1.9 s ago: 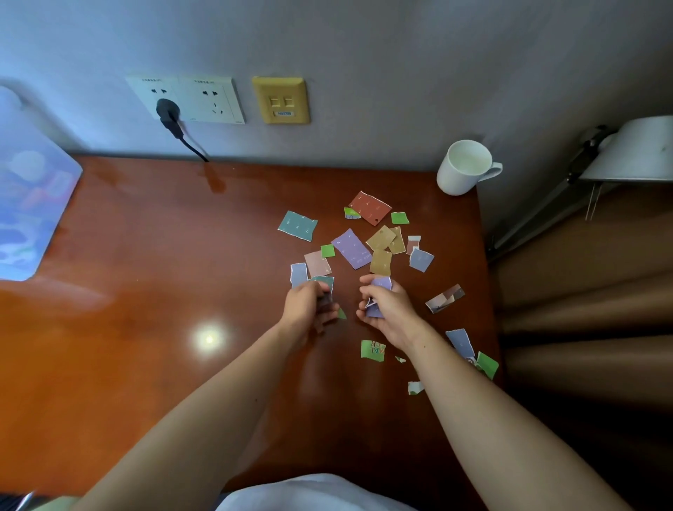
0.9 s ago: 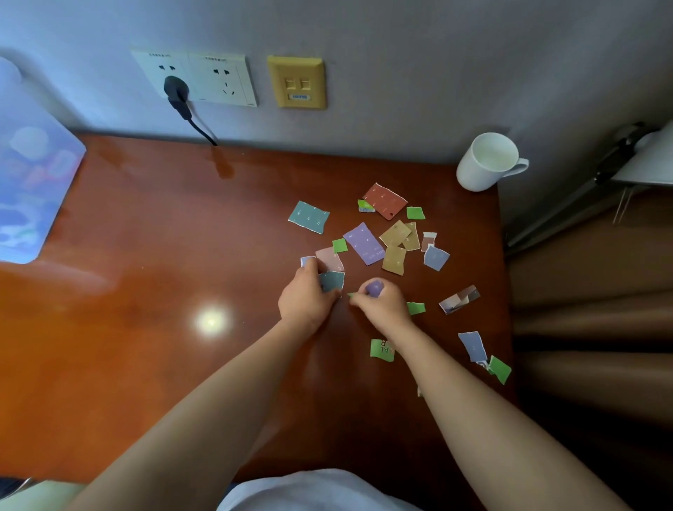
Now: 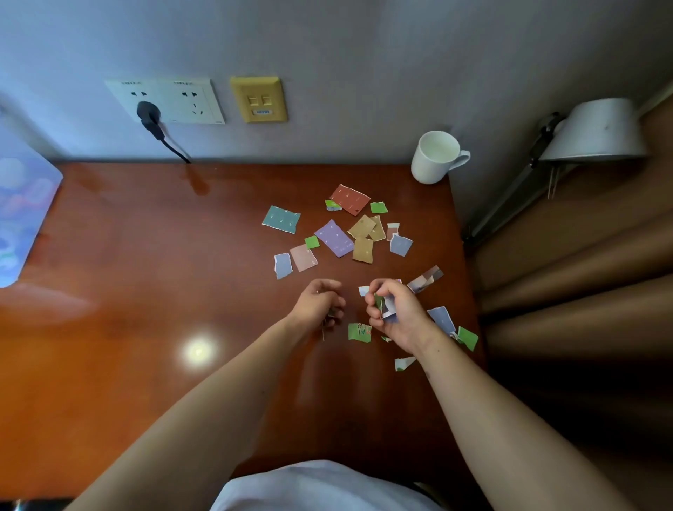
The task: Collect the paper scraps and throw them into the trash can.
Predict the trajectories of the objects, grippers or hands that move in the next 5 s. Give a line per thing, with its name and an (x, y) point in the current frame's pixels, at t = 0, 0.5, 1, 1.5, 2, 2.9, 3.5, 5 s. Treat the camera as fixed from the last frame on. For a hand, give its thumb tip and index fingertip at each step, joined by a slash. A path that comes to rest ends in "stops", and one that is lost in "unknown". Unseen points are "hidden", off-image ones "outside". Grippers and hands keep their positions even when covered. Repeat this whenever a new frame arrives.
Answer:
bunch of purple and green paper scraps: (386, 306) (404, 325) (394, 332) (397, 332) (388, 331) (417, 341) (436, 356) (66, 336)
bunch of mixed paper scraps: (330, 314) (355, 328) hidden hidden hidden (371, 340) (395, 360) (37, 360)
tiny paper sliver: (386, 339) (386, 339) (386, 339) (386, 339) (380, 343) (407, 342) (422, 357) hidden
left hand: (333, 305)/(339, 292) (364, 335)/(356, 329) (346, 319)/(354, 330) (343, 332)/(359, 329) (339, 337)/(355, 334) (384, 347)/(385, 348) (404, 354)/(390, 358) (26, 325)/(23, 343)
right hand: (375, 296)/(373, 292) (387, 330)/(384, 329) (389, 331)/(390, 332) (395, 333)/(396, 335) (389, 338)/(389, 334) (410, 342)/(410, 347) (424, 358)/(424, 362) (52, 334)/(49, 342)

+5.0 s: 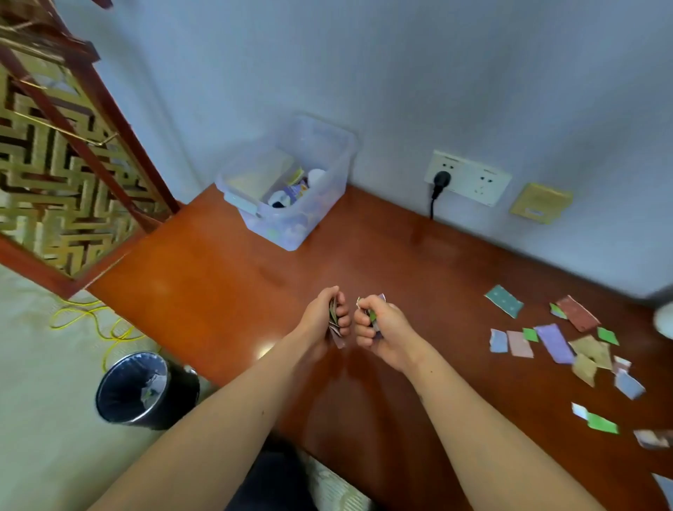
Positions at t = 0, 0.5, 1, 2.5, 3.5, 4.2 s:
bunch of purple and green paper scraps: (372, 315) (256, 274) (127, 296) (126, 384) hidden hidden
bunch of mixed paper scraps: (334, 319) (226, 286) (84, 324) (119, 393) hidden hidden
left hand: (339, 292)/(341, 304) (235, 258)/(234, 265) (83, 295)/(82, 301) (85, 398)/(109, 392) (85, 393)/(95, 391) (213, 347)/(221, 346)
right hand: (359, 308)/(369, 314) (244, 268)/(246, 271) (112, 297)/(116, 293) (119, 369)/(132, 375) (109, 373)/(101, 372) (255, 356)/(248, 345)

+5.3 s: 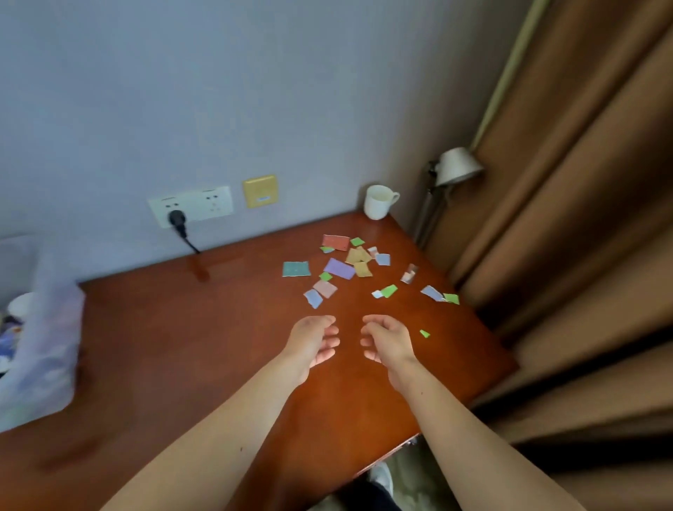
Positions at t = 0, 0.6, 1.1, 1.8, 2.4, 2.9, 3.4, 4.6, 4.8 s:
long blue paper scrap: (432, 293) (432, 293) (432, 293) (432, 293) (432, 293) (437, 294) (422, 281) (431, 297) (430, 298)
left hand: (332, 318)/(334, 319) (416, 312)/(421, 306) (423, 330)/(419, 322) (423, 326)/(422, 328) (430, 289)/(436, 288) (431, 290)/(429, 283) (429, 278)/(429, 284) (424, 289)/(430, 281) (424, 290)/(431, 282)
right hand: (368, 322)/(364, 315) (441, 308)/(437, 301) (440, 326)/(431, 323) (436, 320)/(430, 317) (442, 298)/(451, 281) (446, 294)/(450, 284) (448, 291)/(454, 289) (453, 285)/(454, 288) (447, 283)/(449, 284)

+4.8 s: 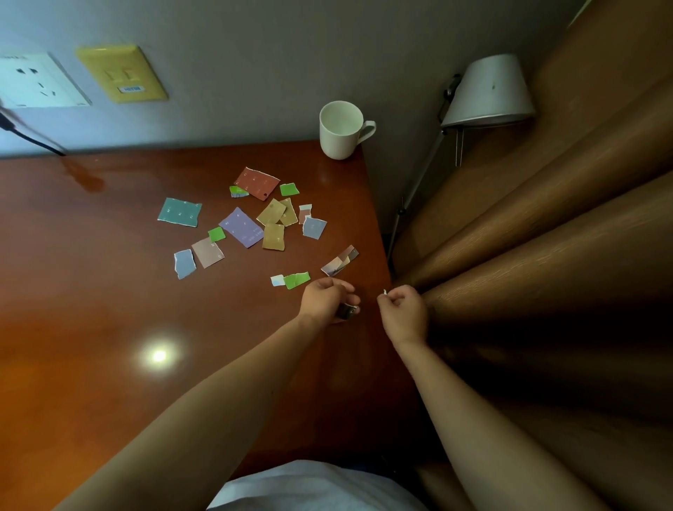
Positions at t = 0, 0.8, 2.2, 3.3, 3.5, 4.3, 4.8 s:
tapered green paper scrap: (297, 280) (303, 277) (319, 282) hidden hidden hidden hidden
brown patterned paper strip: (340, 260) (340, 260) (340, 260) (331, 253) (328, 255) (235, 278) hidden
left hand: (341, 299)/(352, 291) (289, 276)/(290, 270) (282, 260)/(280, 267) (301, 248)/(312, 252) (285, 252)/(295, 255) (175, 277)/(191, 267) (190, 260)/(181, 245)
right hand: (383, 295)/(385, 298) (320, 276)/(317, 271) (317, 273)/(318, 270) (327, 252)/(327, 256) (315, 261)/(317, 256) (207, 253)/(212, 260) (204, 258)/(223, 245)

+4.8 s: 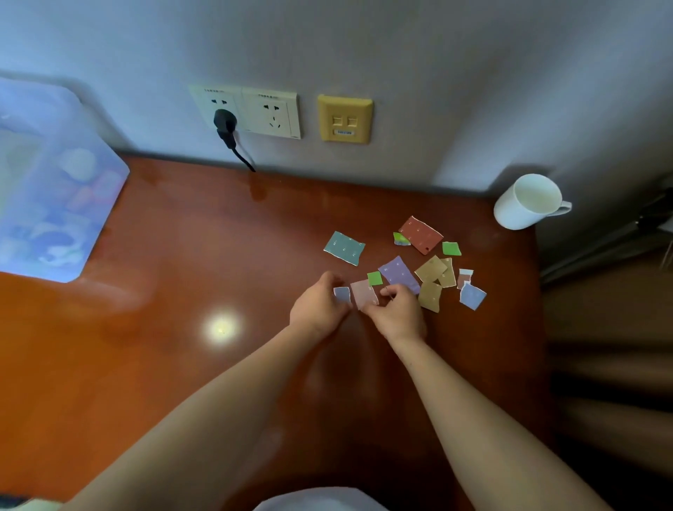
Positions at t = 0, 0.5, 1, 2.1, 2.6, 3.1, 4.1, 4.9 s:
pink paper scrap: (364, 294) (362, 291) (368, 297) (366, 281) (359, 277) (334, 281) (358, 284) (356, 286)
small green square scrap: (374, 278) (374, 278) (374, 278) (374, 278) (374, 278) (375, 280) (415, 277) hidden
teal dotted paper scrap: (344, 248) (344, 248) (344, 248) (344, 248) (344, 248) (350, 247) (372, 253) (371, 260)
left hand: (352, 303)/(342, 283) (345, 303)/(336, 297) (354, 292)/(339, 298) (358, 260)/(358, 274) (350, 249)/(349, 261) (348, 255)/(344, 225) (366, 250)/(366, 259) (363, 257)/(365, 261)
right hand: (364, 302)/(380, 293) (358, 299)/(372, 290) (363, 300)/(377, 292) (355, 287)/(369, 301) (373, 269)/(372, 263) (376, 280)/(375, 270) (404, 249)/(409, 264) (384, 270)/(398, 282)

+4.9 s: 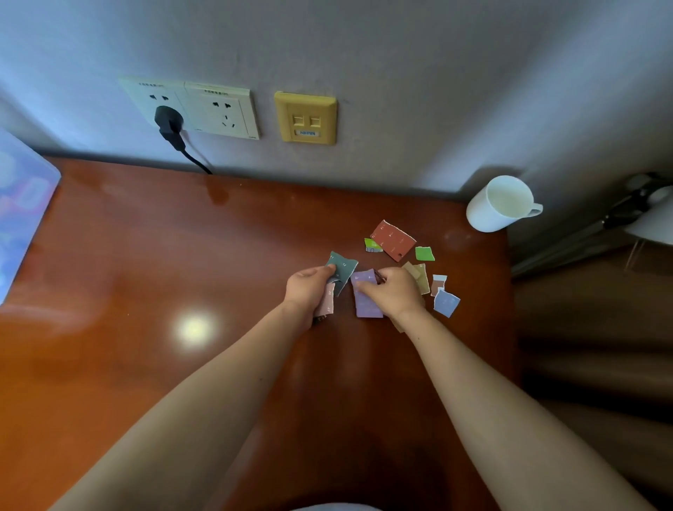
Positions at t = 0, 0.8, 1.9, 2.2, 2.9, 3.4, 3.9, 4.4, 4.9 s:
pink paper scrap: (326, 299) (283, 350) outside outside outside outside outside hidden hidden
teal dotted paper scrap: (342, 270) (298, 312) outside outside outside outside outside hidden hidden
large purple paper scrap: (367, 294) (323, 346) outside outside outside outside outside outside hidden
left hand: (333, 268)/(335, 272) (294, 313)/(300, 326) outside outside outside outside outside outside outside
right hand: (356, 281)/(370, 294) (319, 333)/(319, 335) outside outside outside outside outside outside outside

